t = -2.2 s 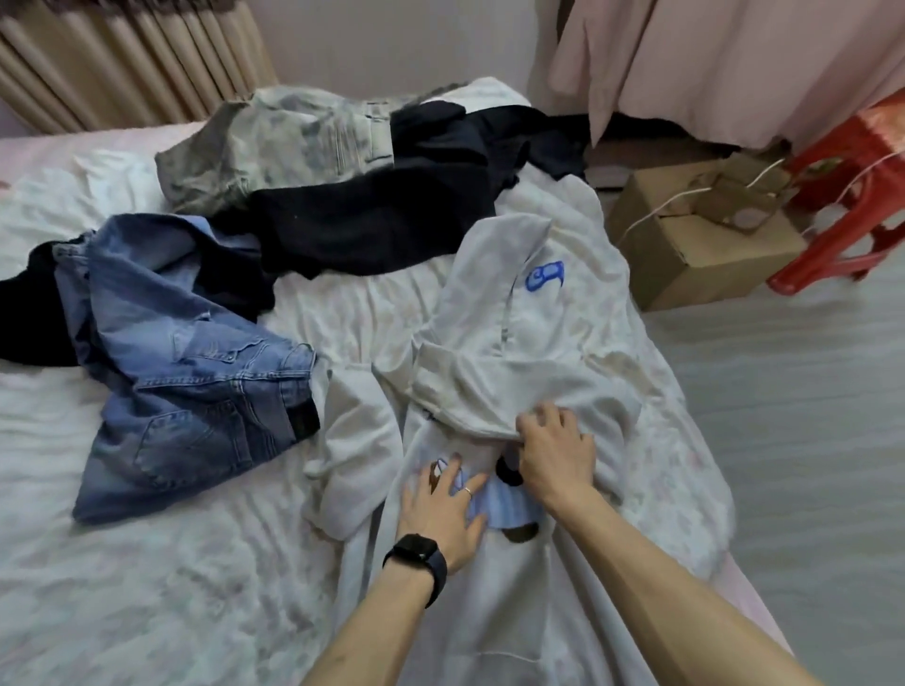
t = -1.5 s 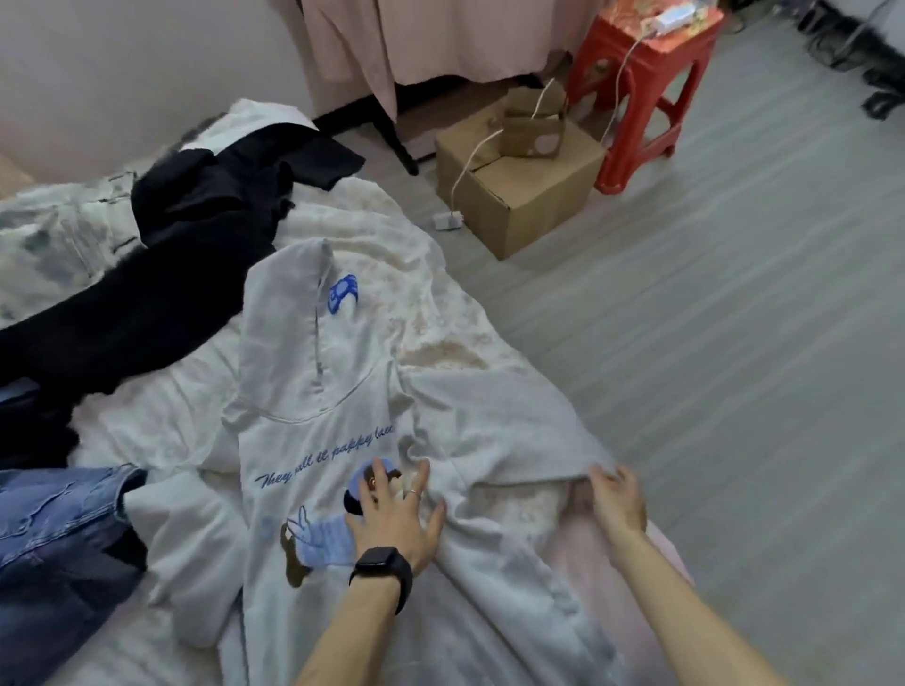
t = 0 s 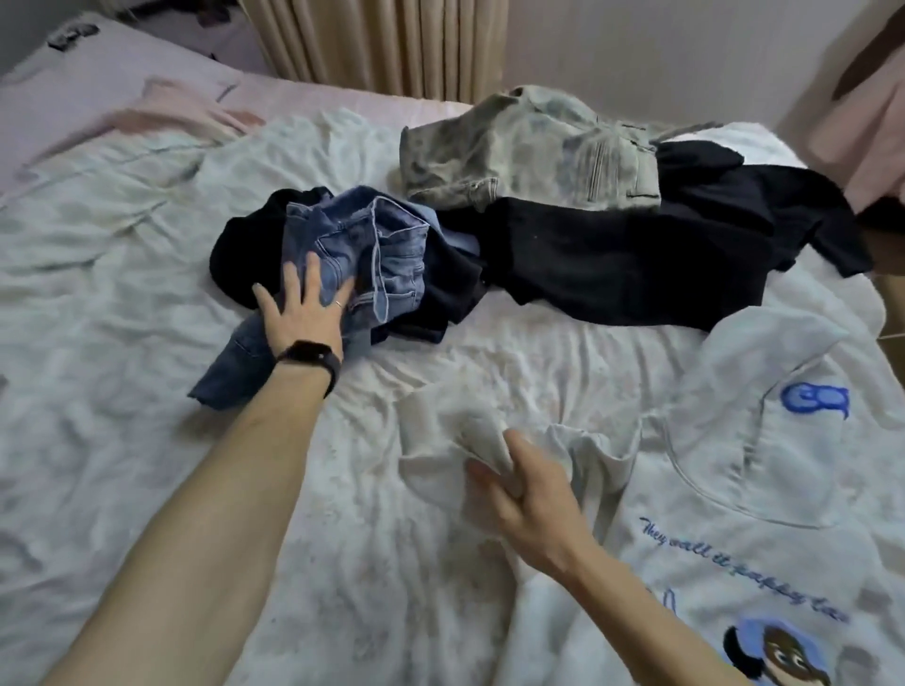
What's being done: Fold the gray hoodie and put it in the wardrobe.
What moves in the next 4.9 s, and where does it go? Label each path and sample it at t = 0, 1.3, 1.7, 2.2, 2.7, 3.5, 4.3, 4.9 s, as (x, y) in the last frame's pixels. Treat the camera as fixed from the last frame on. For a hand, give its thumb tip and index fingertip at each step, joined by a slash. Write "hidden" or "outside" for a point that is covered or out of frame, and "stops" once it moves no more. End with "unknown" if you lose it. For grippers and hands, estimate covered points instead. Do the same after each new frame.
gray hoodie with dog print: (728, 622) (628, 627) (636, 652) outside outside outside outside outside
blue jeans: (339, 276) (365, 332) stops
left hand: (331, 321)/(352, 277) (256, 506)/(222, 456) outside outside outside outside outside/(663, 631) (589, 478)/(570, 494)
right hand: (475, 459)/(501, 473) (399, 616)/(415, 531) outside outside outside outside outside outside

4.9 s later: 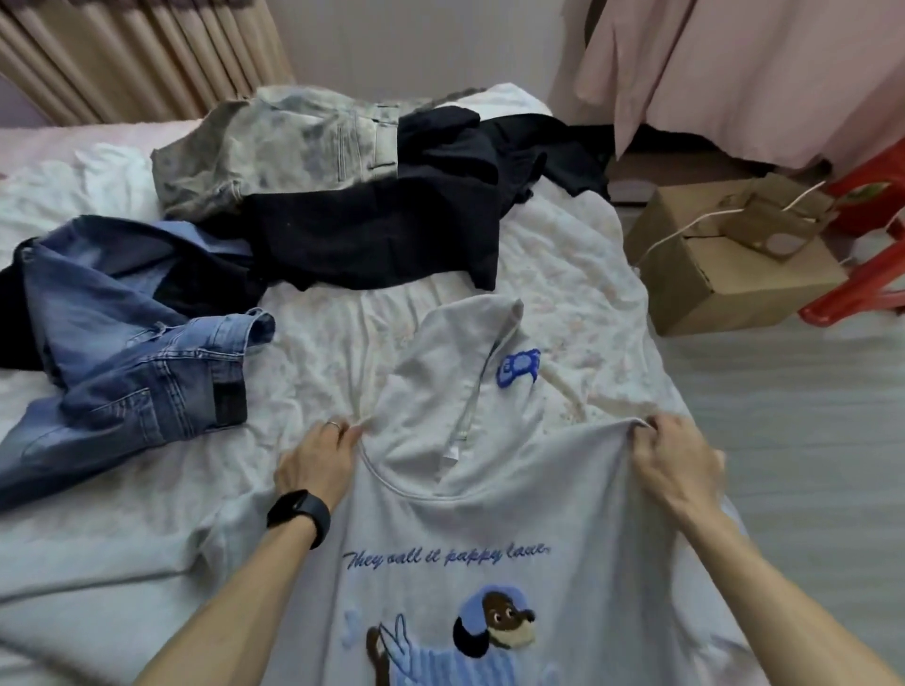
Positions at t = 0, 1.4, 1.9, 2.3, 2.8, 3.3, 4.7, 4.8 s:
gray hoodie with dog print: (481, 594) (439, 500) outside outside (454, 618) (454, 661) (619, 580) (630, 584)
left hand: (354, 424)/(346, 443) (380, 315)/(379, 305) outside (350, 578)/(353, 524) (357, 432)/(351, 436) (455, 563)/(448, 500) (751, 522)/(728, 508) (752, 526)/(735, 521)
right hand: (638, 431)/(640, 438) (496, 317)/(480, 304) (590, 674)/(558, 659) (548, 553)/(562, 561) (525, 411)/(545, 439) (469, 596)/(493, 530) (757, 613)/(767, 619) (747, 612)/(767, 624)

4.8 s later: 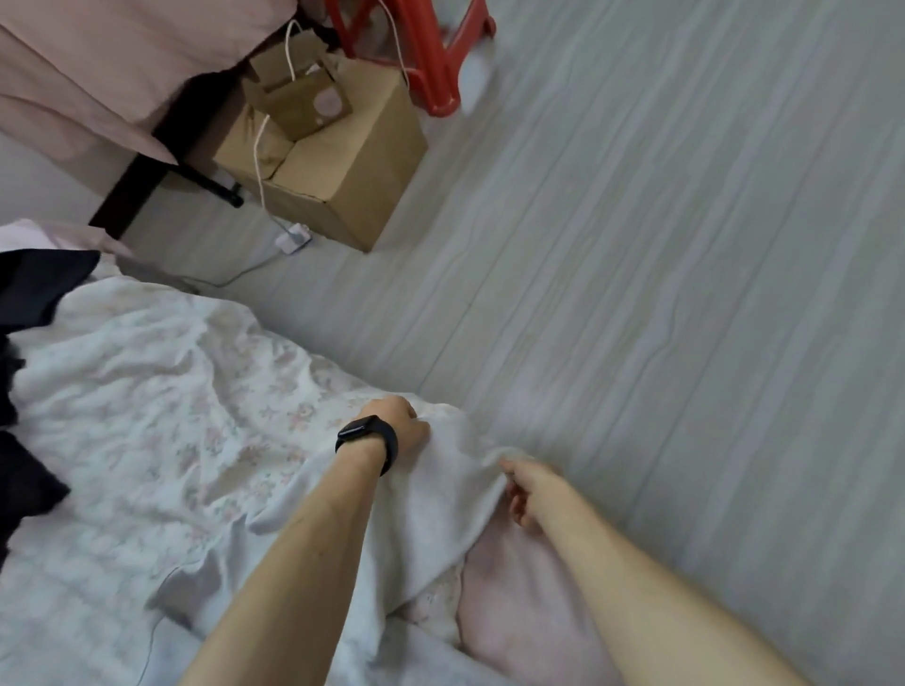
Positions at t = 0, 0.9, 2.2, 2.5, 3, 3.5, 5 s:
gray hoodie with dog print: (382, 587) (257, 653) outside outside outside outside outside
left hand: (421, 428)/(411, 437) (358, 268)/(391, 355) outside (225, 608)/(209, 583) (238, 538)/(243, 560) (281, 579)/(252, 529) outside
right hand: (499, 471)/(506, 473) (435, 402)/(405, 393) outside (371, 631)/(373, 661) (376, 621)/(386, 647) (381, 657)/(402, 626) outside

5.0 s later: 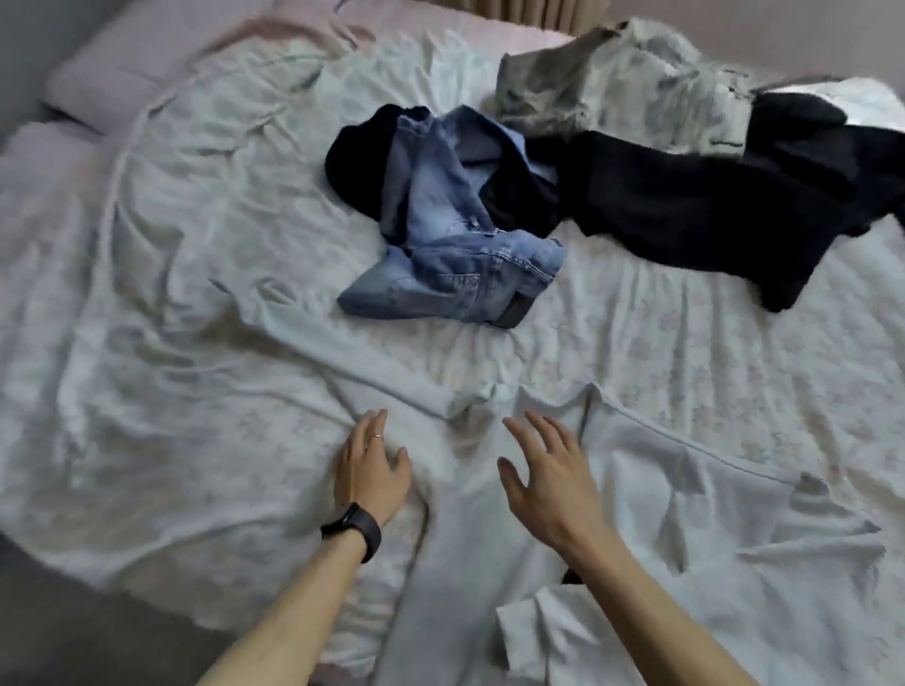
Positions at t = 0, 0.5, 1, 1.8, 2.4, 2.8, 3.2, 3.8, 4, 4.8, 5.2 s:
gray hoodie with dog print: (622, 566) (387, 425) (353, 372) (328, 406) (326, 412) (277, 431) (545, 577) (651, 655) (649, 657) (585, 540) (597, 557)
left hand: (400, 449)/(381, 412) (263, 331)/(264, 311) (279, 277)/(279, 284) (168, 338)/(162, 349) (177, 344)/(181, 360) (182, 334)/(168, 323) (397, 474)/(415, 435) outside/(610, 670) (519, 623)/(528, 582) (451, 483)/(443, 492) (447, 481)/(441, 489)
right hand: (503, 459)/(510, 417) (289, 353)/(291, 312) (292, 268)/(301, 259) (250, 276)/(256, 259) (304, 315)/(309, 311) (109, 256)/(179, 284) (538, 460)/(520, 432) outside (654, 672)/(651, 626) (506, 382)/(510, 395) (517, 381)/(520, 392)

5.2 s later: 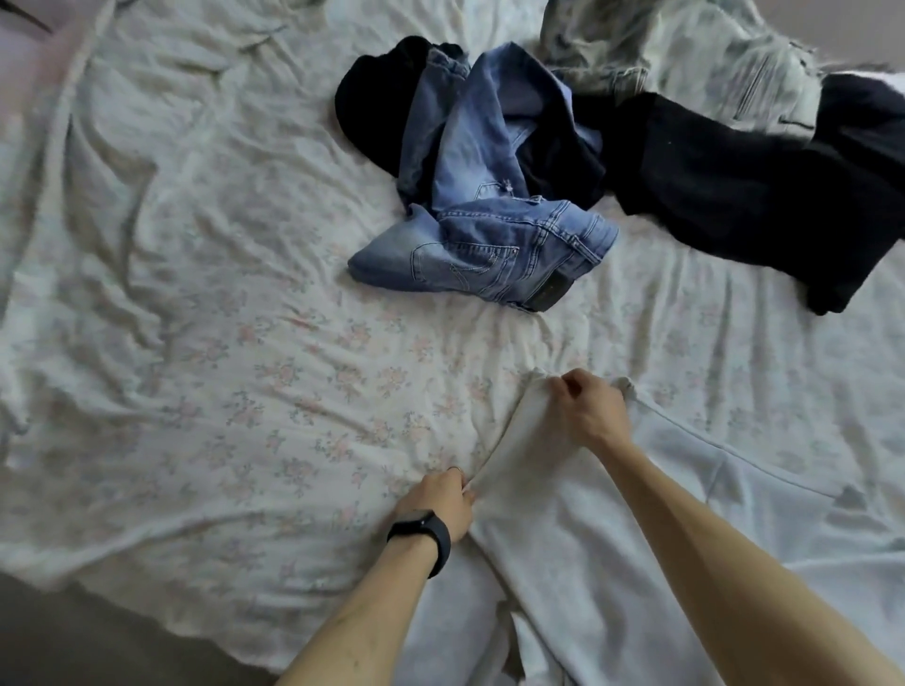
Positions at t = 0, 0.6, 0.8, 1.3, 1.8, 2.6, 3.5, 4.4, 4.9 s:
gray hoodie with dog print: (636, 580) (675, 600) (678, 606) (666, 646) (650, 666) outside outside (730, 638) (725, 609)
left hand: (469, 483)/(460, 490) (588, 501)/(592, 444) (578, 483)/(580, 430) outside/(560, 627) outside/(367, 679) outside outside (536, 376)/(517, 395) (564, 388)/(541, 373)
right hand: (555, 377)/(555, 390) (640, 599)/(669, 551) (674, 600)/(713, 566) outside outside outside outside outside outside

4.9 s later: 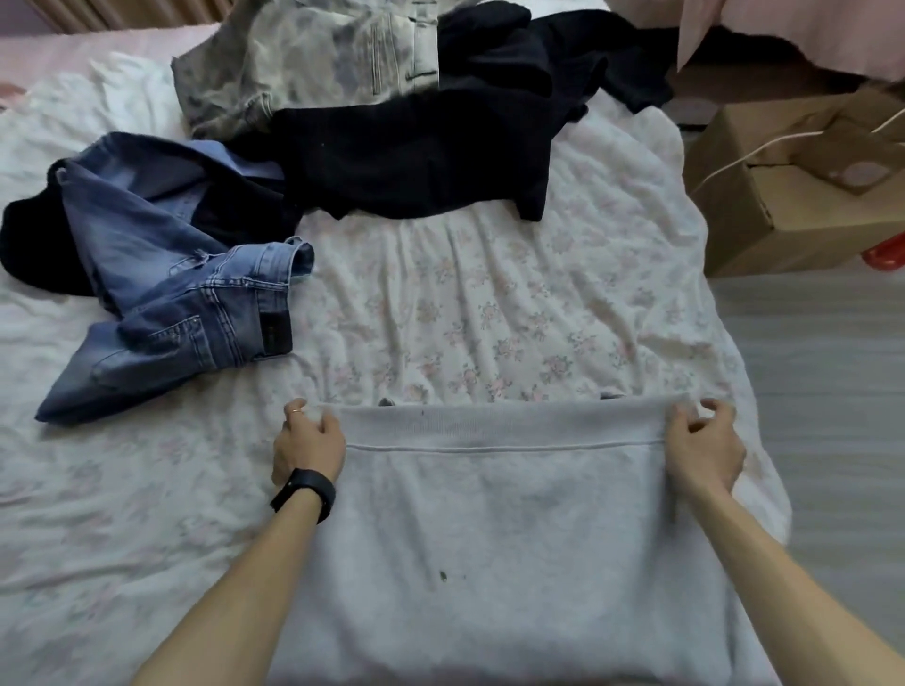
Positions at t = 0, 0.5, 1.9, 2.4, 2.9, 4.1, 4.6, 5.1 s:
gray hoodie with dog print: (509, 545) (506, 542) (500, 550) (500, 550) (500, 550) (555, 568) (562, 569) (570, 565)
left hand: (324, 412)/(306, 408) (394, 520)/(385, 473) (405, 625)/(388, 558) (394, 453)/(370, 410) (597, 606)/(584, 538) outside/(693, 624) (677, 677)/(716, 621) (665, 653)/(721, 611)
right hand: (681, 408)/(698, 408) (601, 500)/(620, 455) (546, 636)/(570, 566) (568, 446)/(588, 405) (659, 591)/(668, 535) (739, 683)/(746, 675) (753, 669)/(754, 667) (768, 674)/(774, 673)

